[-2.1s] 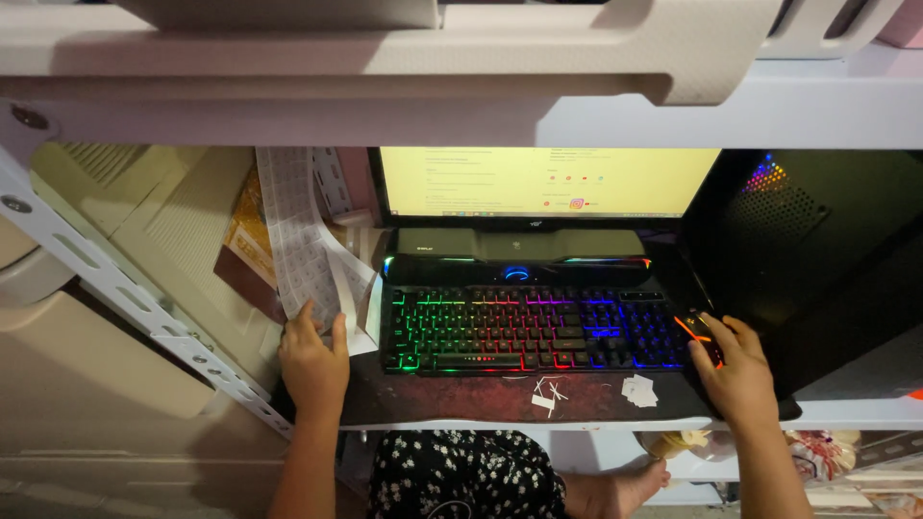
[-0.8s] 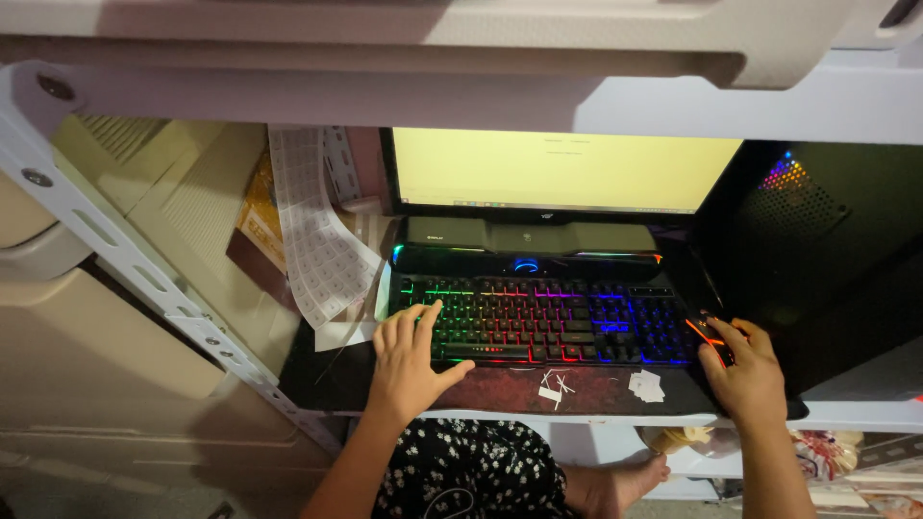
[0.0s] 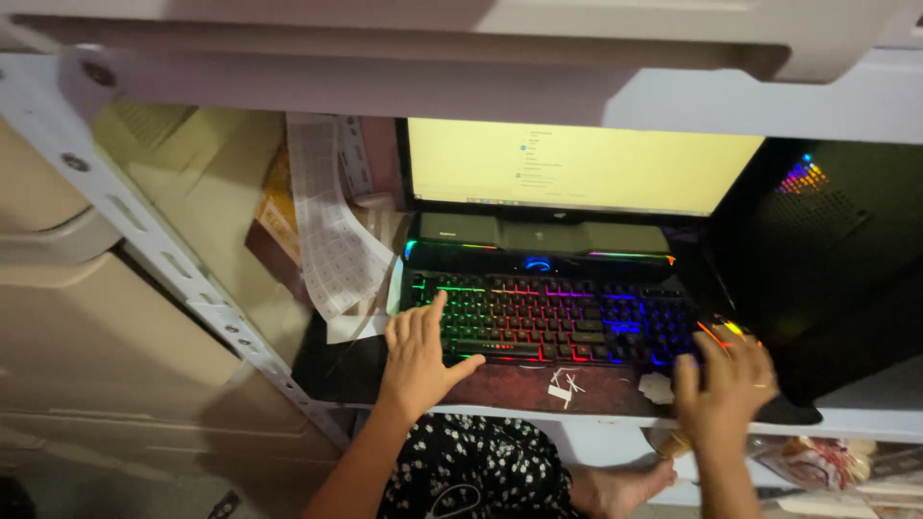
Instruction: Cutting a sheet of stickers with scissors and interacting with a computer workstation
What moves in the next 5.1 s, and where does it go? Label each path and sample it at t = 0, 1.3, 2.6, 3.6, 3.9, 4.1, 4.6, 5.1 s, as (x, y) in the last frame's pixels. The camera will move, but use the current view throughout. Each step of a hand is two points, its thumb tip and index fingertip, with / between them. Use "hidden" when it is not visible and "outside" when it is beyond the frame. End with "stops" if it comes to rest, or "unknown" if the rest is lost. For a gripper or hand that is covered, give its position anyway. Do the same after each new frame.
left hand: (483, 358)/(440, 293) (476, 361)/(457, 297) (481, 358)/(463, 319) (480, 355)/(459, 313) stops
right hand: (685, 356)/(697, 333) (487, 350)/(482, 342) (489, 327)/(477, 320) (514, 371)/(502, 347) (513, 372)/(502, 347) (514, 371)/(501, 347) (522, 373)/(516, 334) (717, 343)/(731, 317)

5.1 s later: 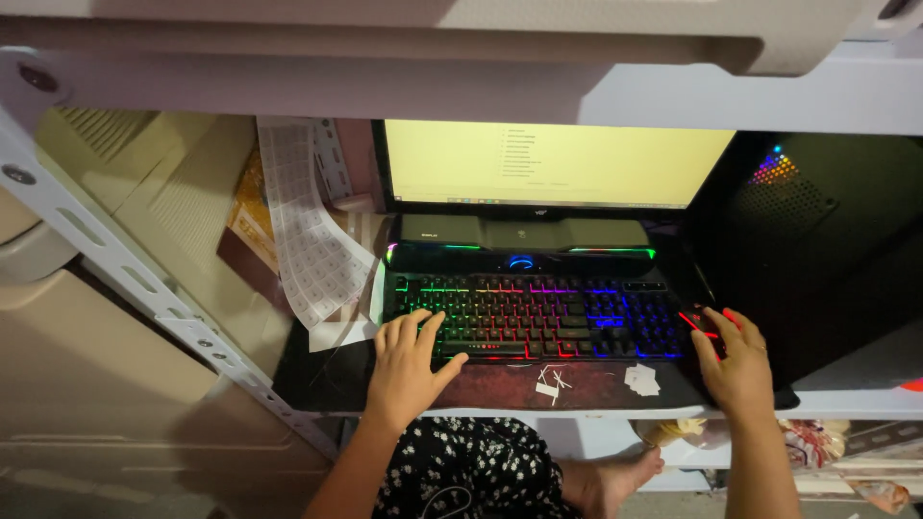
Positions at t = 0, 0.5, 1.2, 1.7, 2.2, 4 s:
left hand: (462, 355)/(440, 315) (462, 354)/(438, 314) (461, 353)/(438, 313) (461, 353)/(438, 313) (462, 353)/(438, 312) (639, 503)/(643, 504)

